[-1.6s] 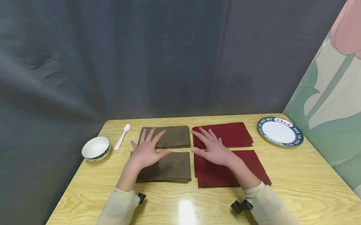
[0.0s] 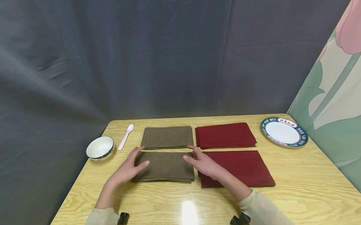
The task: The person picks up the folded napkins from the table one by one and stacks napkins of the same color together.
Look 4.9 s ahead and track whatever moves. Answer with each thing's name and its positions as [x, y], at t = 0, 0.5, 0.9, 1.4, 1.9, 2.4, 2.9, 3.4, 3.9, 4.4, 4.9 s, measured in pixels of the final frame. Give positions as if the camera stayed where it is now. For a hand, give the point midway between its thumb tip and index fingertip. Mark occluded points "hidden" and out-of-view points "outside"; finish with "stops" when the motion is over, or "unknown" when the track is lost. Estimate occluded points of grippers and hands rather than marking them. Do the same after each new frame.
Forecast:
folded olive-brown napkin: [165, 167] [165, 167] [163, 167] [162, 169] [162, 168] [164, 165] [167, 158] [168, 152] [168, 149] [168, 145] [168, 142]
left hand: [150, 154] [143, 157] [142, 157] [144, 161] [146, 158] [145, 154] [146, 147] [148, 143] [148, 140] [148, 136] [148, 134]
right hand: [190, 151] [193, 150] [195, 153] [192, 157] [192, 157] [194, 153] [196, 147] [197, 141] [196, 137] [196, 134] [195, 132]

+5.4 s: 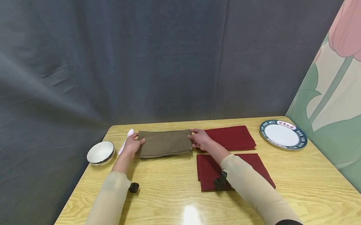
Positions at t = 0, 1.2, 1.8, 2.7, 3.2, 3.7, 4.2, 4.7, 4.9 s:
left hand: [147, 136] [147, 134] [143, 134] [158, 141] [173, 148] [185, 154] [192, 156] [196, 156] [197, 156]
right hand: [193, 133] [194, 130] [203, 129] [221, 133] [229, 138] [240, 144] [252, 146] [263, 149] [268, 150]

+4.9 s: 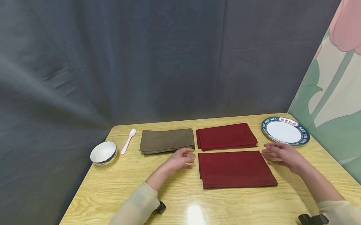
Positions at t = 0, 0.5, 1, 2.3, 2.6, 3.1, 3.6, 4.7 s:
folded dark red napkin: [236, 169] [236, 169] [234, 169] [231, 171] [231, 167] [230, 162] [230, 156] [228, 145]
left hand: [199, 154] [202, 154] [202, 152] [205, 155] [203, 152] [203, 147] [203, 141] [202, 132]
right hand: [269, 148] [265, 152] [260, 155] [254, 156] [254, 155] [254, 150] [256, 140] [253, 129]

